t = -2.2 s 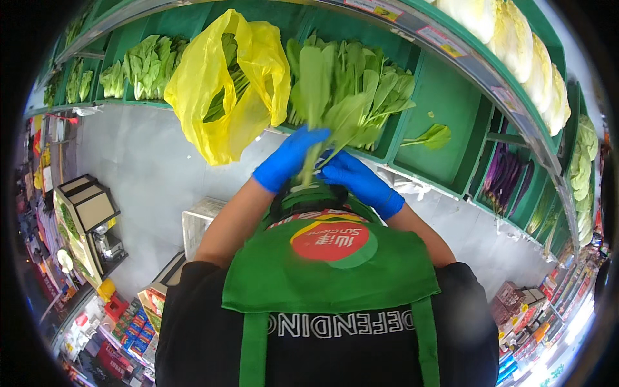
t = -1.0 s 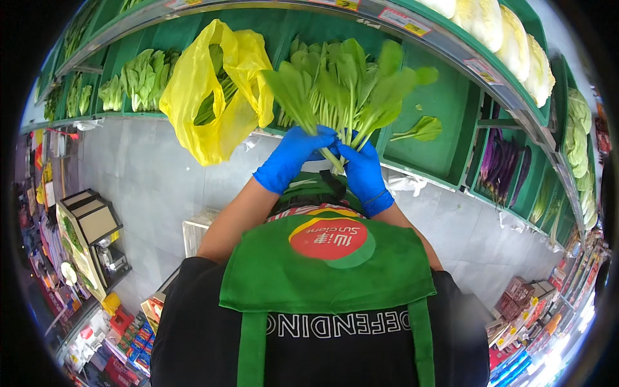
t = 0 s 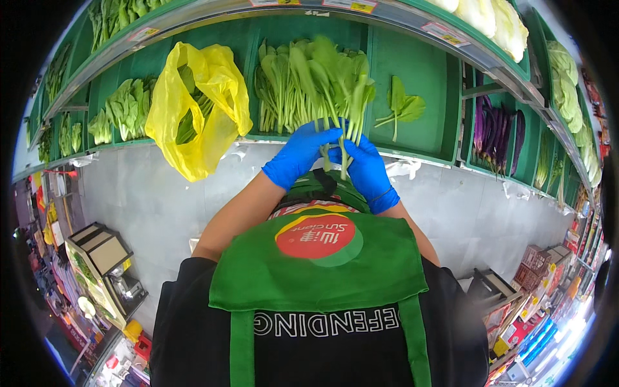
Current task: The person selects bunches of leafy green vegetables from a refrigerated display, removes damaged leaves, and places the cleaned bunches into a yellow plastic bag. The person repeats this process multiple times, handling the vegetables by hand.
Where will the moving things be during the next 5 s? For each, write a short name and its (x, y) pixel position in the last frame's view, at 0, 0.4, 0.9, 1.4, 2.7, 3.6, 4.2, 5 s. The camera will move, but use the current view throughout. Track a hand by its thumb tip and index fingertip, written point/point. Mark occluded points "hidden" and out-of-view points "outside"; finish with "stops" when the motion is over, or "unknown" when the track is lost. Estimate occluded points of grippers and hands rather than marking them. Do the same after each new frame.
bunch of leafy greens: (334, 102) (319, 103) (302, 107) (321, 105) (296, 94) (343, 108) (328, 92) (328, 92)
left hand: (337, 132)/(343, 124) (318, 128)/(326, 119) (305, 125)/(317, 118) (303, 117)/(319, 112) (317, 118)/(324, 105) (337, 157)/(338, 146) (302, 118)/(295, 125) (273, 101)/(271, 98)
right hand: (348, 143)/(341, 129) (342, 150)/(340, 132) (355, 144)/(354, 129) (357, 137)/(351, 127) (331, 145)/(328, 141) (331, 121)/(326, 113) (346, 127)/(348, 119) (391, 158)/(388, 153)

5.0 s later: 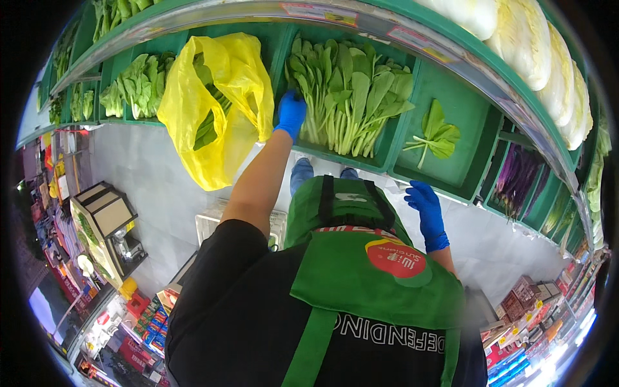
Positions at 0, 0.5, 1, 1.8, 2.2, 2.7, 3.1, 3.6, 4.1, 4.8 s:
yellow plastic bag: (216, 106) (216, 106) (216, 106) (216, 106) (216, 106) (216, 106) (216, 106) (208, 108) (200, 100) (210, 104)
few loose green leaves: (436, 134) (436, 134) (436, 126) (436, 111) (331, 118) (248, 242) (248, 242) (248, 242) (248, 242) hidden
left hand: (299, 99)/(297, 94) (286, 112)/(283, 98) (285, 228)/(282, 218) (292, 270)/(288, 262) (302, 280)/(301, 275) (290, 313)/(290, 308) (248, 286)/(245, 281) (173, 141)/(151, 126) (110, 151)/(113, 139) (119, 183)/(116, 158)
right hand: (414, 191)/(411, 183) (436, 142)/(436, 146) (434, 125)/(429, 122) (427, 105)/(422, 106) (303, 179)/(295, 161) (233, 274)/(227, 266) (228, 255)/(225, 253) (226, 125)/(214, 116) (186, 97)/(181, 94) (176, 124)/(172, 119)

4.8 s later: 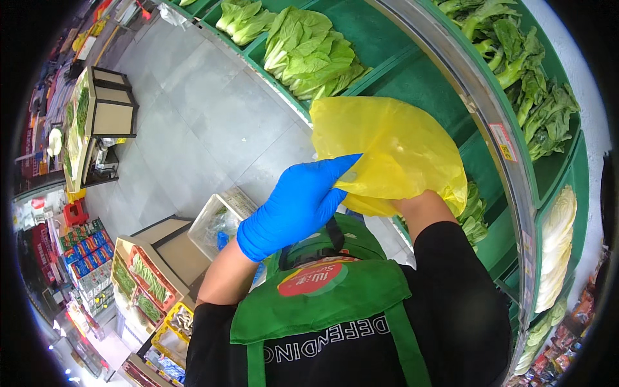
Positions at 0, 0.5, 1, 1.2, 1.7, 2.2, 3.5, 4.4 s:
large bunch of leafy greens: hidden hidden hidden (406, 168) (472, 244) (493, 289) (471, 265) (471, 265)
bunch of leafy greens: hidden hidden hidden hidden hidden hidden (480, 281) (452, 202)
left hand: (339, 192)/(357, 159) (333, 187)/(355, 153) (317, 146)/(334, 122) (312, 116)/(321, 104) (328, 136)/(331, 75) (459, 274)/(469, 266) (459, 277)/(458, 271) (441, 225)/(440, 218)
right hand: (329, 128)/(325, 117) (338, 133)/(335, 120) (367, 157)/(366, 138) (399, 186)/(416, 172) (509, 287)/(516, 277) (486, 288)/(494, 288) (462, 297)/(462, 288) (445, 262)/(443, 260)

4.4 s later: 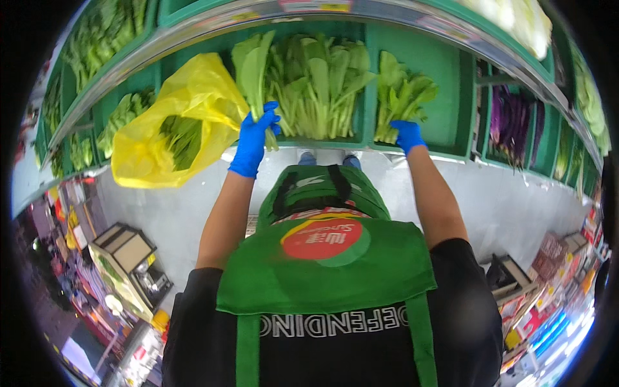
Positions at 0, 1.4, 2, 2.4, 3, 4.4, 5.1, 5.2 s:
bunch of leafy greens: (255, 87) (311, 109) (271, 103) (267, 112) (278, 107) (280, 106) (301, 107) (297, 111)
plucked green leaf: hidden hidden hidden hidden hidden (400, 107) (340, 91) (370, 77)
left hand: (270, 112)/(273, 105) (326, 132)/(345, 113) (294, 123)/(305, 118) (290, 131)/(301, 127) (300, 128)/(312, 123) (316, 124)/(322, 109) (323, 149)/(331, 126) (317, 152)/(329, 127)
right hand: (390, 120)/(390, 120) (338, 154)/(339, 145) (384, 127)/(392, 128) (391, 121)/(392, 125) (386, 120)/(392, 120) (364, 134)/(360, 127) (341, 115)/(340, 116) (365, 102)/(358, 104)

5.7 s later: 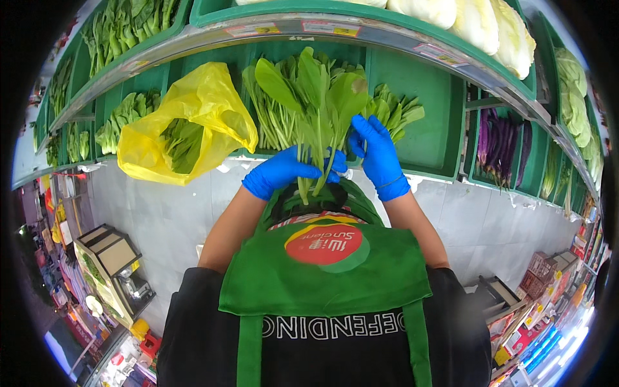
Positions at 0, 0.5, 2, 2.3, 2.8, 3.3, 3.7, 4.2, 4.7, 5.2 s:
bunch of leafy greens: (313, 121) (316, 124) (283, 117) (286, 117) (290, 116) (294, 113) (326, 99) (335, 101) (291, 111) (270, 96)
small bunch of leafy greens: hidden hidden hidden hidden hidden (413, 131) (397, 111) (405, 114) (434, 116) (437, 125)
plucked green leaf: (380, 88) (389, 78) (421, 129) hidden hidden hidden hidden hidden (401, 151) (404, 156)
left hand: (323, 175)/(340, 154) (312, 178)/(327, 159) (294, 157)/(303, 146) (294, 155)/(302, 148) (300, 155)/(309, 148) (309, 146)/(320, 140) (349, 123)/(353, 115) (348, 129)/(352, 115) (306, 137)/(317, 123) (285, 118)/(294, 106)
right hand: (357, 121)/(354, 118) (378, 100)/(378, 94) (410, 138)/(409, 141) (371, 149)/(378, 150) (373, 147)/(384, 150) (406, 149)/(399, 145) (387, 148)/(380, 141) (397, 156)/(389, 150) (424, 145)/(418, 138) (425, 157)/(420, 149)

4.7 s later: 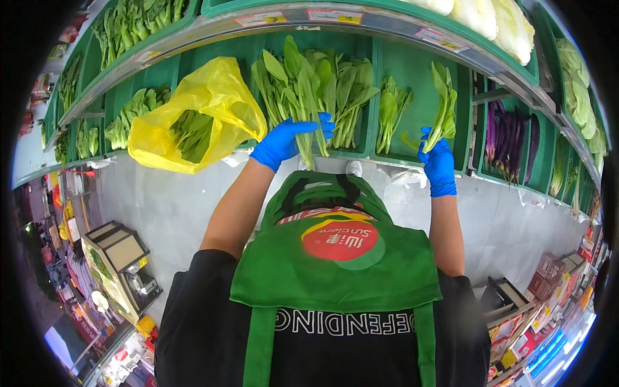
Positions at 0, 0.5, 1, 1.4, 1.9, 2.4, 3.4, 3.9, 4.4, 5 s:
bunch of leafy greens: (300, 99) (279, 86) (276, 93) stops
small bunch of leafy greens: (442, 108) (445, 118) (445, 121) (449, 116) (446, 120) (431, 116) (375, 76) (354, 72) (345, 77) (321, 86)
plucked green leaf: (410, 143) (412, 149) (413, 152) (413, 147) (410, 151) (391, 147) (389, 177) (399, 188) (371, 161) (366, 158)
left hand: (314, 125)/(326, 113) (295, 109)/(303, 98) (289, 118)/(281, 110) (294, 107)/(294, 99) (288, 98)/(289, 95) (387, 129)/(388, 124) (389, 108)/(392, 99) (371, 104)/(372, 90) (362, 132)/(361, 117) (341, 120)/(344, 101)
right hand: (433, 137)/(427, 130) (433, 149)/(429, 142) (434, 152)/(430, 144) (438, 150)/(435, 143) (436, 152)/(431, 145) (415, 137)/(410, 126) (397, 138)/(388, 138) (394, 145)/(394, 152) (366, 125)/(368, 122) (383, 117)/(376, 117)

